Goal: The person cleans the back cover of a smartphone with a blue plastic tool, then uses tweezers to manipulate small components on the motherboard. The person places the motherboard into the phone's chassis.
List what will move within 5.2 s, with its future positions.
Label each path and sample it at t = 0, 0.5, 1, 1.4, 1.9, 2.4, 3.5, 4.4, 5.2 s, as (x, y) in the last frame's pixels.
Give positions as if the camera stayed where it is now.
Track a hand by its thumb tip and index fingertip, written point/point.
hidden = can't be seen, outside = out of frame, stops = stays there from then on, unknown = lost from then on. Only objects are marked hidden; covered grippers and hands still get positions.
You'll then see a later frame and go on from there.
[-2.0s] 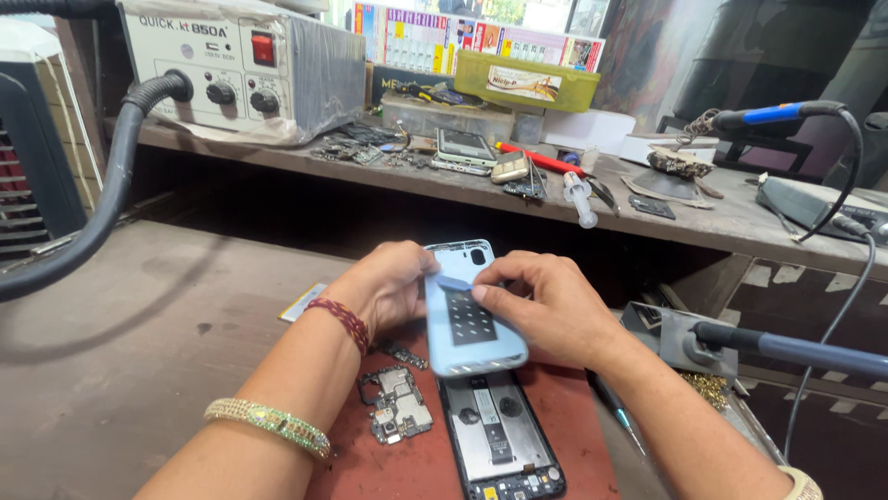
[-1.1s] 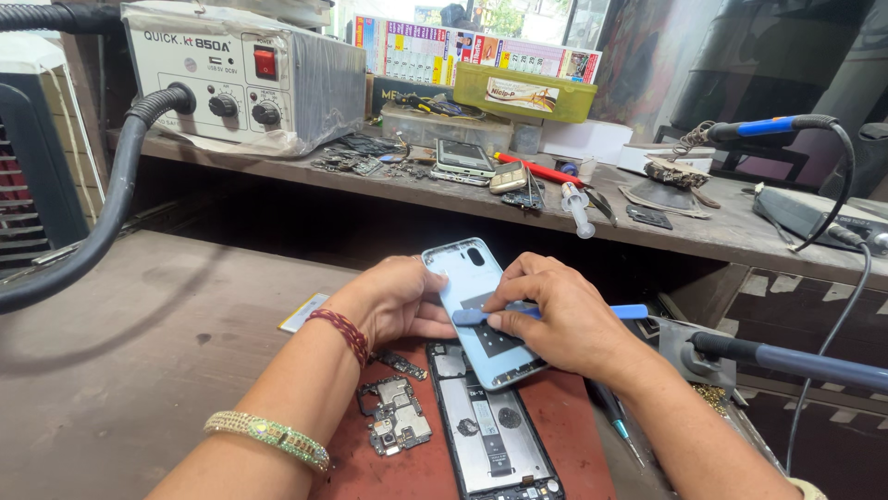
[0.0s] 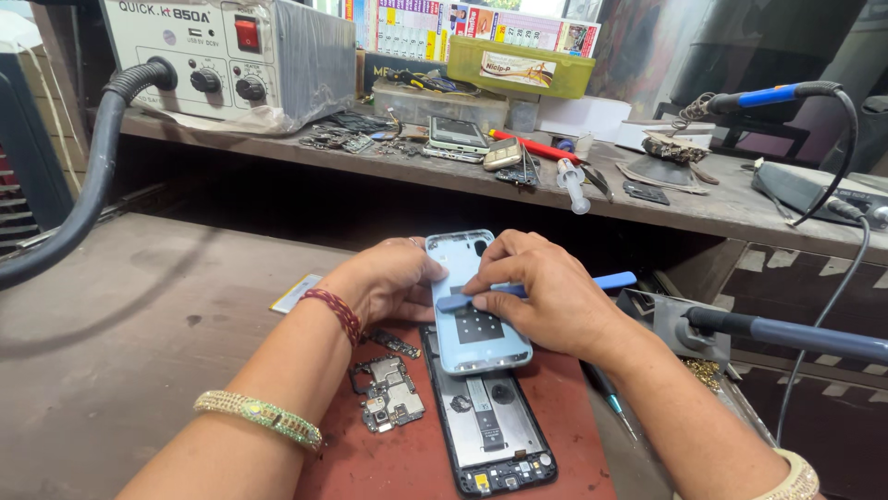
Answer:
light blue phone back cover: (476, 304) (455, 277) (452, 275) (445, 275) (445, 279) (444, 279) (442, 278) (439, 279) (436, 270)
blue plastic toothbrush: (536, 290) (525, 306) (521, 304) (546, 293) (532, 298) (537, 296) (539, 300) (521, 298) (553, 289)
left hand: (443, 271)/(449, 263) (424, 245)/(432, 244) (423, 241)/(433, 245) (416, 241)/(426, 248) (417, 245)/(426, 248) (415, 249)/(423, 250) (410, 247)/(420, 244) (413, 248)/(419, 249) (406, 245)/(410, 241)
right hand: (481, 309)/(470, 292) (478, 340)/(460, 324) (474, 339)/(459, 325) (502, 322)/(482, 309) (493, 326)/(469, 316) (497, 320)/(477, 312) (494, 326)/(481, 316) (477, 320)/(462, 307) (508, 301)/(498, 296)

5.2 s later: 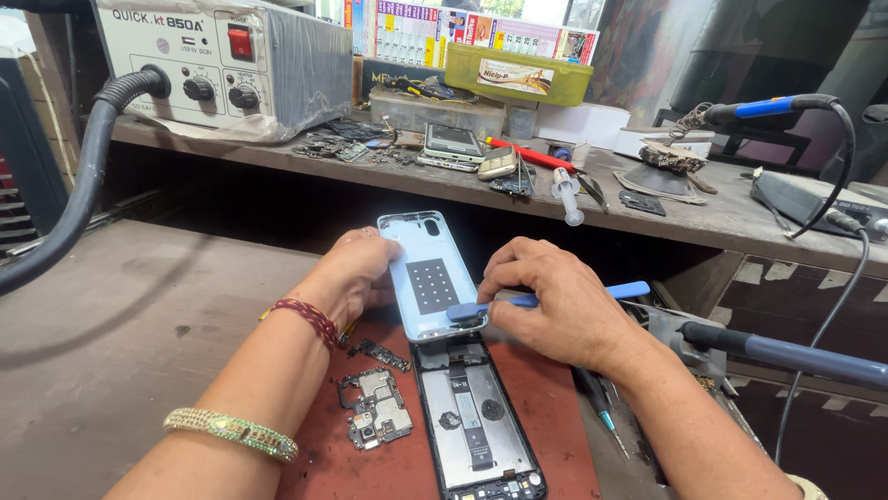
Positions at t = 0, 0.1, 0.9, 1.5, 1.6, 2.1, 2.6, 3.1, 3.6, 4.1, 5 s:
light blue phone back cover: (430, 276) (431, 277) (437, 279) (437, 278) (444, 283) (464, 299) (465, 314) (468, 342) (461, 348) (460, 353) (449, 364)
blue plastic toothbrush: (547, 299) (540, 301) (518, 303) (516, 305) (524, 293) (532, 294) (526, 301) (547, 288) (532, 298) (556, 286) (553, 291)
left hand: (400, 251)/(404, 247) (401, 251)/(405, 248) (412, 251)/(417, 248) (412, 249)/(416, 247) (418, 249)/(421, 246) (438, 262)/(440, 257) (443, 274)/(448, 244) (450, 257)/(472, 259) (439, 265)/(468, 264) (445, 266)/(472, 273) (449, 270)/(472, 287)
right hand: (500, 311)/(490, 305) (490, 316)/(482, 307) (466, 323)/(457, 312) (464, 325)/(458, 315) (463, 305)/(461, 293) (472, 304)/(469, 295) (478, 321)/(471, 313) (490, 290)/(486, 274) (478, 315)/(471, 304) (498, 281)/(497, 267) (496, 293)/(493, 280)

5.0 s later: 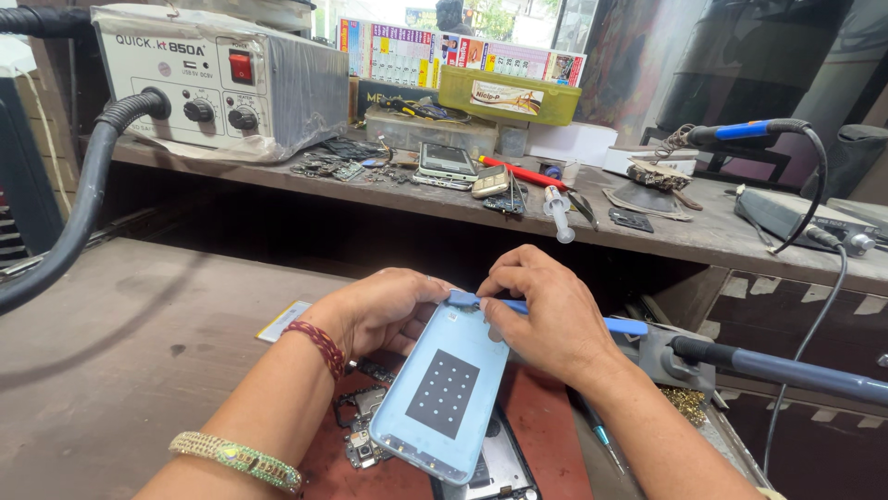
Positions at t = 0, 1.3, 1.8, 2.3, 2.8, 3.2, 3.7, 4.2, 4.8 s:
light blue phone back cover: (445, 383) (418, 353) (433, 381) (411, 347) (411, 339) (411, 346) (416, 367) (417, 370) (411, 353)
blue plastic toothbrush: (547, 311) (566, 307) (548, 311) (563, 308) (549, 314) (544, 317) (532, 319) (526, 322) (510, 333)
left hand: (445, 290)/(467, 306) (423, 272)/(449, 281) (448, 283)/(459, 308) (421, 274)/(447, 278) (416, 269)/(439, 275) (423, 276)/(446, 283) (440, 286)/(460, 296) (442, 289)/(462, 300) (422, 274)/(443, 284)
right hand: (491, 313)/(488, 300) (504, 304)/(506, 293) (487, 306)/(490, 295) (502, 303)/(502, 292) (487, 307)/(487, 296) (485, 319)/(483, 305) (476, 322)/(475, 311) (473, 329)/(468, 317) (464, 348)/(453, 336)

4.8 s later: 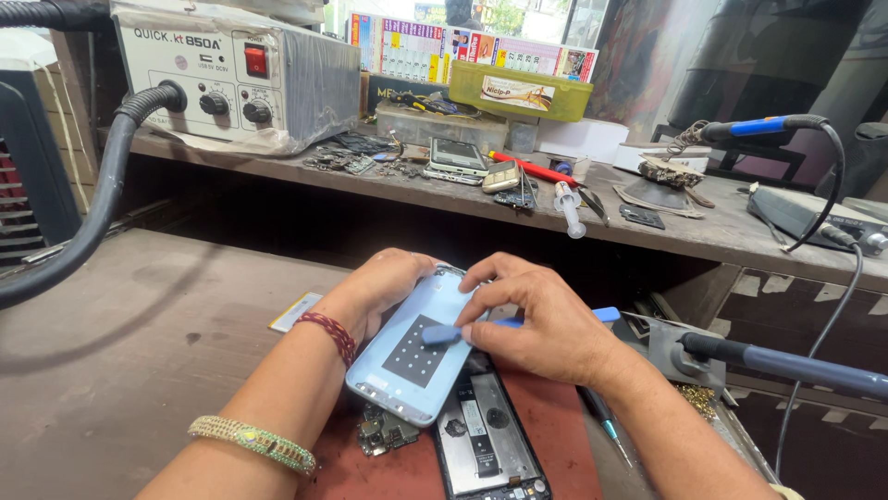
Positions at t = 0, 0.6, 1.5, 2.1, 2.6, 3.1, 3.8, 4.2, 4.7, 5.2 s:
light blue phone back cover: (420, 343) (419, 329) (422, 320) (417, 303) (454, 285) (471, 312) (483, 301) (486, 311) (486, 314) (477, 311)
blue plastic toothbrush: (520, 324) (520, 318) (542, 310) (515, 328) (557, 292) (561, 303) (563, 317) (566, 327) (568, 326) (556, 300)
left hand: (431, 265)/(453, 276) (415, 256)/(435, 262) (431, 256)/(433, 262) (406, 243)/(411, 244) (401, 252)/(401, 240) (436, 285)/(416, 260) (447, 293)/(438, 291) (443, 330)/(441, 311) (440, 324)/(441, 300) (451, 297)/(449, 297)
right hand: (474, 338)/(463, 326) (462, 323)/(459, 312) (484, 313)/(481, 302) (468, 348)/(456, 336) (499, 281)/(497, 269) (499, 294)/(500, 284) (501, 328)/(501, 311) (508, 342)/(509, 330) (506, 340)/(506, 319) (520, 287)/(531, 293)

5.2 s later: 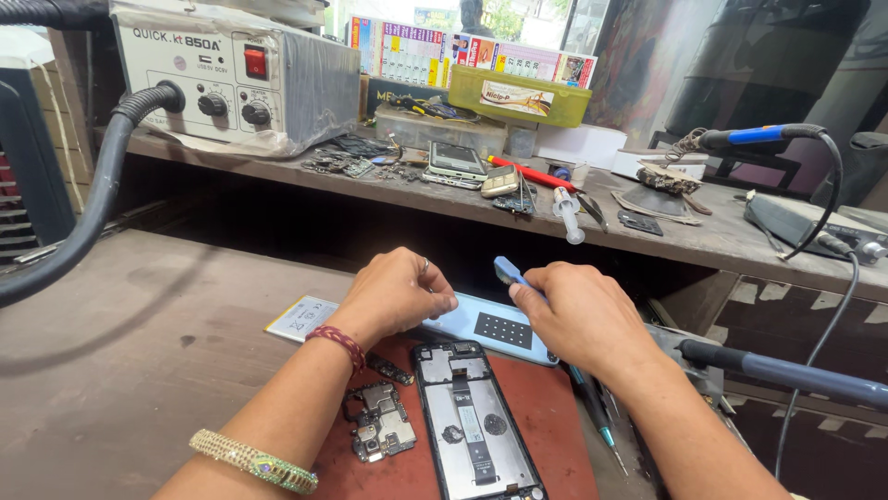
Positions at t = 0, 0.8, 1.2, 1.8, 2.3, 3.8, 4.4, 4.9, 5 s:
blue plastic toothbrush: (555, 308) (565, 411) (557, 413) stops
left hand: (449, 303)/(446, 303) (448, 321)/(453, 314) (452, 336)/(450, 327) (449, 337)/(453, 327) (456, 318)/(437, 310) (338, 401)/(354, 387) (321, 408)/(336, 393) (324, 404)/(333, 396) (323, 401)/(329, 393)
right hand: (518, 294)/(529, 300) (507, 376)/(505, 342) (495, 375)/(513, 355) (483, 362)/(494, 349) (486, 343)/(482, 338) (408, 392)/(392, 372) (370, 446)/(343, 388) (376, 444)/(357, 388) (379, 440)/(367, 389)

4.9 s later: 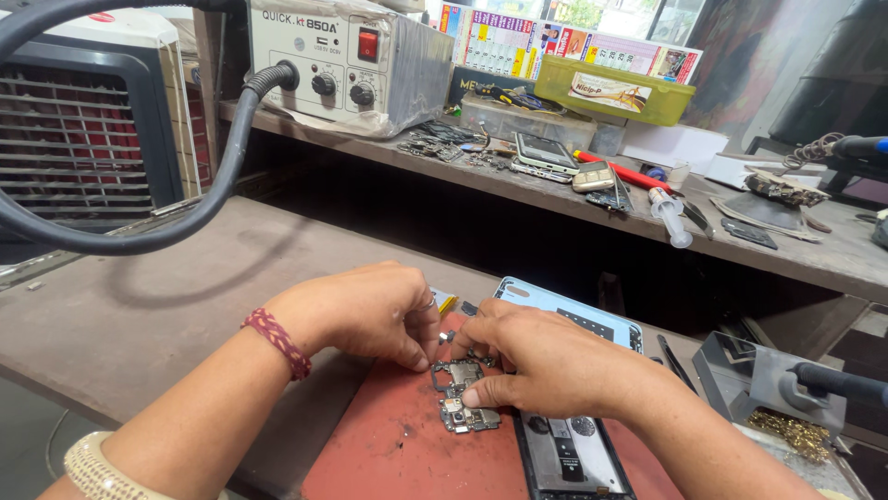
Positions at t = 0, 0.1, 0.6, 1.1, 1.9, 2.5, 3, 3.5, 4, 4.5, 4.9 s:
phone motherboard: (466, 396) (466, 393) (471, 388) (487, 376) (549, 330) (549, 335) (550, 341) (554, 330) (560, 318) (545, 314) (551, 312)
left hand: (415, 367)/(422, 361) (414, 364)/(419, 358) (412, 363)/(415, 363) (421, 349)/(428, 346) (540, 303)/(539, 300) (540, 314)/(544, 317) (554, 298)/(553, 313) (547, 303)/(550, 304) (540, 291)/(542, 292) (526, 284)/(525, 286) (531, 284)/(532, 285)
right hand: (465, 410)/(446, 357) (468, 407)/(455, 359) (470, 439)/(461, 336) (490, 353)/(486, 341) (571, 315)/(556, 295) (573, 322)/(557, 304) (577, 313)/(568, 310) (581, 311)/(566, 302) (589, 304)/(578, 290) (587, 310)/(573, 294) (595, 304)/(573, 282)

